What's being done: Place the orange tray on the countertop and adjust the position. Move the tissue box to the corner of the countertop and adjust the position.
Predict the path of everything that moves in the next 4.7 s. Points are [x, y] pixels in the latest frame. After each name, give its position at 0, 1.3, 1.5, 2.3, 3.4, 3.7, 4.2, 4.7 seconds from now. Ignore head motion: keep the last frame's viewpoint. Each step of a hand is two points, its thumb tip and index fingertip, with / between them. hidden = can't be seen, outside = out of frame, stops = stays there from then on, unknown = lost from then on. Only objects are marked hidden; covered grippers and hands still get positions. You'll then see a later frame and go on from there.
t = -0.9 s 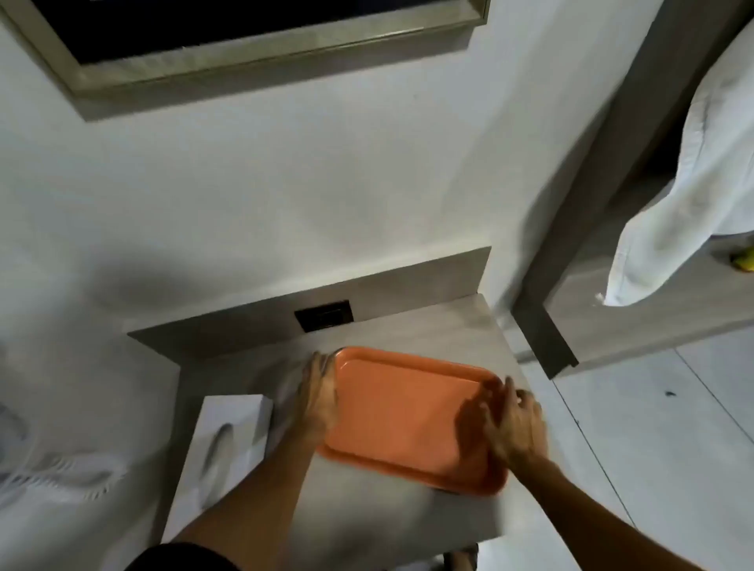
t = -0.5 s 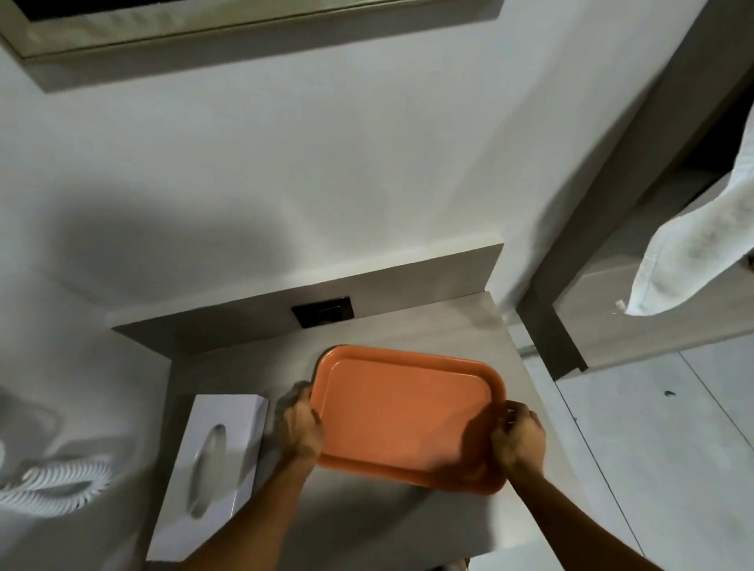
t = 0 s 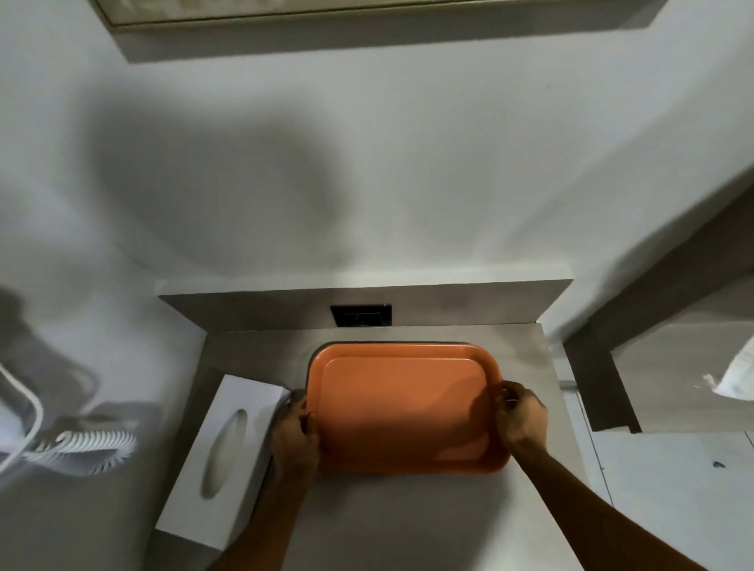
orange plastic tray: [406, 407] [402, 388] [401, 383] [393, 381] stops
white tissue box: [225, 456] [225, 456] [225, 456] [222, 449] [218, 381] [218, 381] [214, 382] [205, 380]
left hand: [311, 413]/[306, 406] [375, 489]/[355, 436] [373, 480]/[354, 428] [261, 457]/[225, 422] [251, 401]/[192, 373] [251, 398]/[193, 373] [241, 440]/[204, 419] [226, 437]/[197, 414]
right hand: [504, 398]/[502, 390] [430, 494]/[448, 435] [428, 485]/[445, 427] [296, 521]/[295, 463] [286, 533]/[283, 475] [287, 530]/[290, 478] [248, 406]/[247, 365] [235, 412]/[231, 363]

